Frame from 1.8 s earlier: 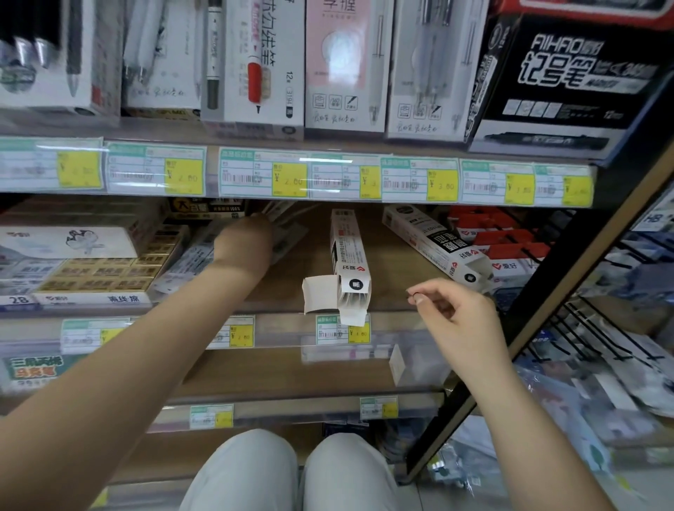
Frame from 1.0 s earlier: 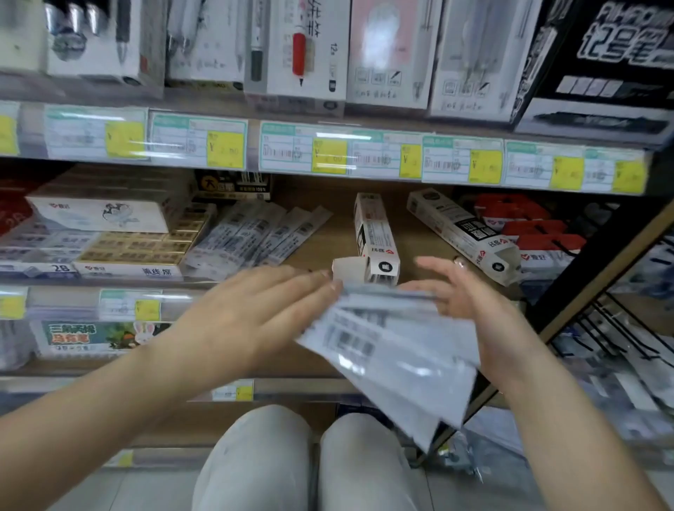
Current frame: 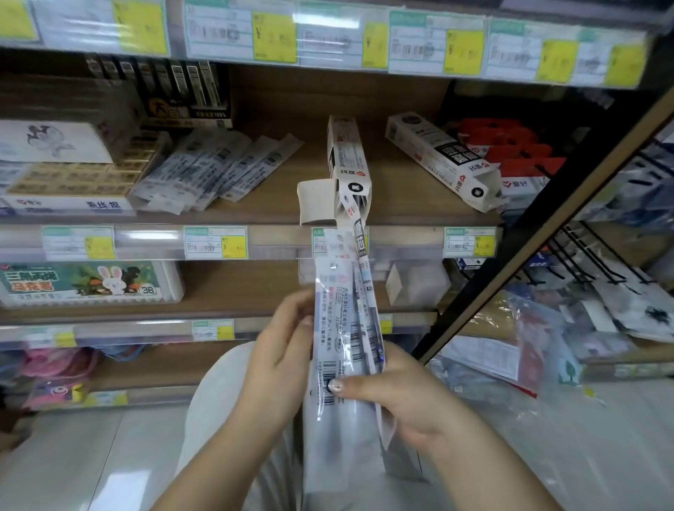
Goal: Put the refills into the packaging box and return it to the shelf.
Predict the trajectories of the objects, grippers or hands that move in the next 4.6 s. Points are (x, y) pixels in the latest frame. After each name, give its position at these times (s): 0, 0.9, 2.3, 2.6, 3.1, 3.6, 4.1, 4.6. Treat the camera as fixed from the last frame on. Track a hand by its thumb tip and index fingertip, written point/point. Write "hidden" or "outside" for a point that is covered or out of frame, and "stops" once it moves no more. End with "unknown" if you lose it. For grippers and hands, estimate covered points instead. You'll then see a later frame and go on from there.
bunch of pen refill packets: (345, 353) (296, 324) (320, 317) (326, 309) (322, 304) (336, 288) (335, 297) (331, 302)
pen refill packet: hidden hidden hidden hidden hidden (386, 169) (399, 167) (425, 154)
left hand: (316, 310)/(331, 292) (322, 302)/(305, 320) (297, 285)/(313, 284) (304, 290)/(321, 298) (304, 284)/(318, 273) (313, 285)/(330, 276) (303, 289)/(329, 279) (283, 276)/(304, 275)
right hand: (332, 391)/(320, 362) (283, 409)/(271, 349) (310, 342)/(298, 342) (321, 328)/(304, 330) (315, 325)/(306, 311) (321, 326)/(316, 297) (323, 327)/(316, 294) (337, 319)/(333, 284)

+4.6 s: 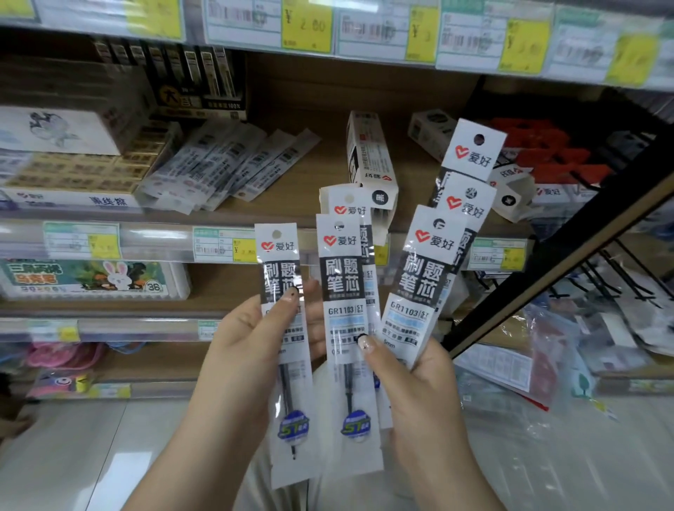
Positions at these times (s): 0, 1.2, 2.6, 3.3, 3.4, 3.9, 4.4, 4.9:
bunch of pen refill packets: (353, 321) (351, 298) (359, 290) (355, 295) (350, 295) (325, 300) (325, 305) (187, 266)
pen refill packet: (469, 163) (473, 145) (459, 150) (452, 161) (447, 165) (441, 226) (404, 243) (298, 195)
left hand: (301, 290)/(323, 289) (314, 297)/(332, 282) (337, 293)/(344, 276) (352, 304)/(356, 285) (345, 304)/(350, 285) (319, 293)/(325, 274) (338, 292)/(326, 268) (204, 252)/(192, 233)
right hand: (358, 340)/(356, 304) (346, 340)/(346, 311) (369, 320)/(358, 296) (359, 323)/(352, 300) (356, 318)/(352, 307) (386, 315)/(361, 318) (359, 327)/(351, 314) (278, 262)/(280, 285)

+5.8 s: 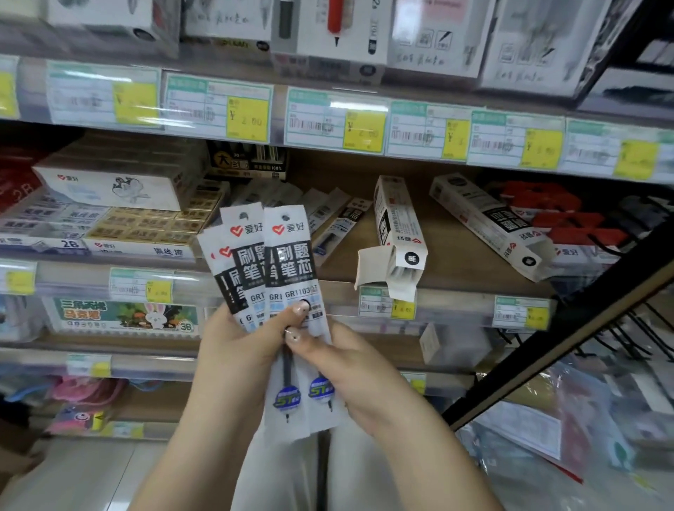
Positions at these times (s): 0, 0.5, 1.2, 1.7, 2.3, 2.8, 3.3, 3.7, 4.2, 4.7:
white and black refill packaging box: (492, 224) (492, 224) (492, 224) (503, 209) (544, 200) (564, 224) (476, 351) (426, 396) (433, 396) (437, 410)
bunch of pen refill packets: (279, 311) (438, 311) (643, 336) outside (670, 330) outside (567, 364) (506, 388) (537, 351) (567, 256)
left hand: (318, 316)/(303, 286) (415, 278)/(466, 289) (550, 275)/(557, 246) (513, 266)/(524, 245) (518, 227)/(511, 227) (509, 252)/(527, 259) (430, 349)/(439, 351) (395, 368)/(396, 383) (429, 395)/(397, 387) (454, 430)/(452, 348)
right hand: (276, 337)/(264, 334) (406, 354)/(402, 324) (592, 351)/(593, 346) (633, 357)/(632, 361) (616, 346)/(619, 334) (645, 336)/(622, 289) (572, 421)/(493, 344) (509, 432)/(449, 383) (500, 377)/(480, 353) (473, 308)/(484, 286)

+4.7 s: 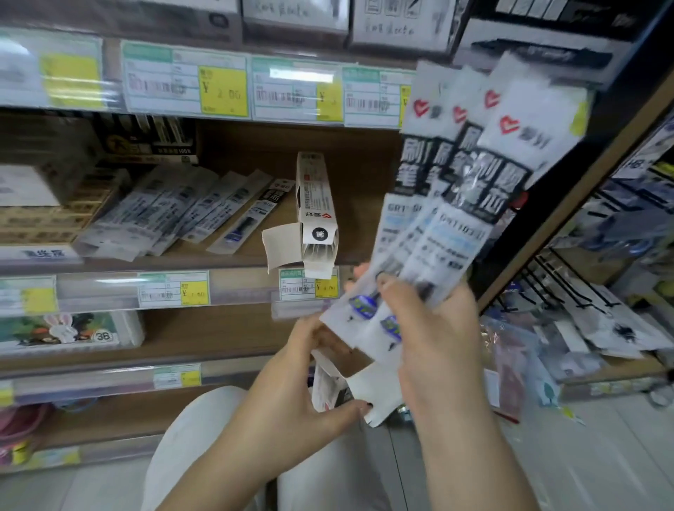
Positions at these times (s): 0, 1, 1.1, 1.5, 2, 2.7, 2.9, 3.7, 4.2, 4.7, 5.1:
white and black refill packaging box: (339, 387) (313, 385) (316, 384) (316, 389) (328, 394) (333, 394) (332, 391) (344, 380) (392, 362) (544, 205) (413, 233)
bunch of pen refill packets: (448, 216) (398, 261) (419, 255) (416, 251) (394, 246) (370, 266) (435, 256) (363, 338) (384, 353) hidden hidden
left hand: (370, 402)/(354, 322) (360, 397)/(310, 290) (359, 403)/(316, 291) (359, 413)/(311, 297) (369, 409)/(356, 327) (371, 416)/(333, 304) (366, 417)/(327, 305) (370, 409)/(335, 297) (400, 407)/(376, 289) (428, 272)/(456, 218) (350, 272)/(352, 236)
right hand: (370, 278)/(375, 255) (352, 310)/(341, 291) (362, 290)/(366, 266) (358, 316)/(348, 285) (337, 318)/(334, 289) (328, 327)/(328, 300) (342, 310)/(354, 300) (345, 330)/(345, 304) (404, 306)/(400, 290) (552, 227)/(553, 221) (426, 266)/(433, 255)

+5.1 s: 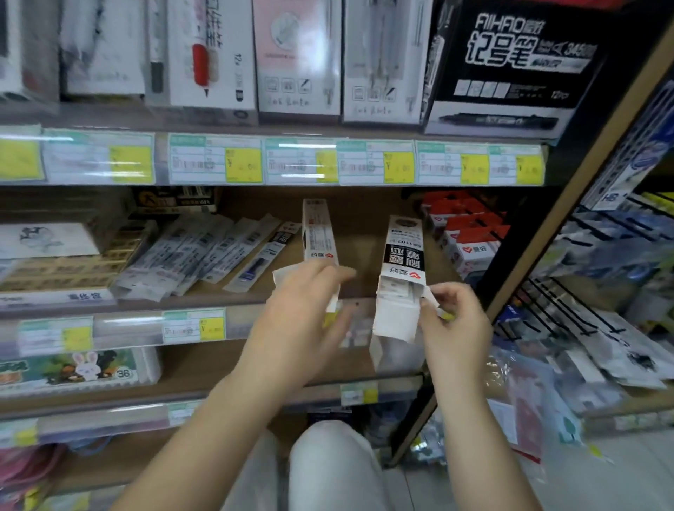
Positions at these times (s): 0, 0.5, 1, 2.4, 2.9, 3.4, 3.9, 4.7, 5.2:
pen refill packet: (263, 256) (263, 256) (251, 227) (255, 376) (278, 331) (216, 333) (207, 328) (231, 326) (248, 316)
pen refill packet: (241, 248) (241, 248) (220, 221) (174, 338) (158, 356) (117, 329) (95, 326) (184, 332) (206, 316)
left hand: (351, 304)/(352, 273) (273, 263)/(249, 236) (239, 253)/(244, 248) (204, 337)/(241, 363) (227, 354)/(248, 345) (259, 326)/(268, 320) (260, 316)/(263, 311) (258, 317)/(286, 325) (283, 322)/(304, 329)
right hand: (422, 297)/(427, 287) (362, 255)/(373, 230) (356, 268)/(358, 242) (323, 310)/(306, 319) (363, 297)/(360, 306) (284, 346)/(270, 334) (283, 343)/(273, 324) (271, 375)/(267, 379) (272, 362)/(262, 365)

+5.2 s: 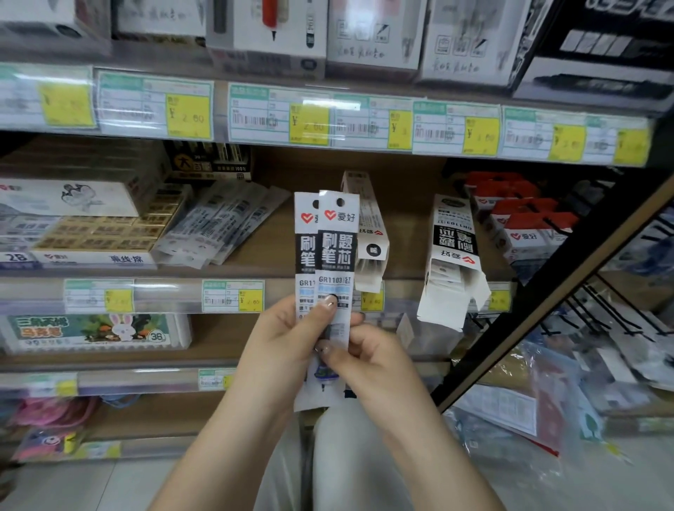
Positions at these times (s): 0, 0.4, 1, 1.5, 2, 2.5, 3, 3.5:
pen refill packet: (335, 295) (363, 275) (368, 279) (369, 280) (386, 279) (414, 263) (410, 268) (426, 284)
pen refill packet: (306, 293) (336, 275) (341, 279) (343, 280) (360, 277) (386, 263) (388, 263) (399, 276)
small bunch of pen refill packets: (237, 223) (245, 199) (257, 200) (275, 205) (288, 199) (293, 201) (294, 264) (313, 331)
left hand: (335, 301)/(356, 309) (261, 232)/(249, 211) (239, 227)/(241, 222) (250, 222)/(249, 216) (249, 211)/(256, 185) (263, 191)/(251, 185) (282, 265)/(232, 276) (320, 318)/(271, 328)
right hand: (317, 340)/(308, 342) (341, 309)/(334, 318) (347, 313)/(337, 314) (348, 314)/(339, 316) (364, 311)/(356, 317) (389, 300)/(380, 304) (386, 310)/(368, 300) (389, 322)/(372, 313)

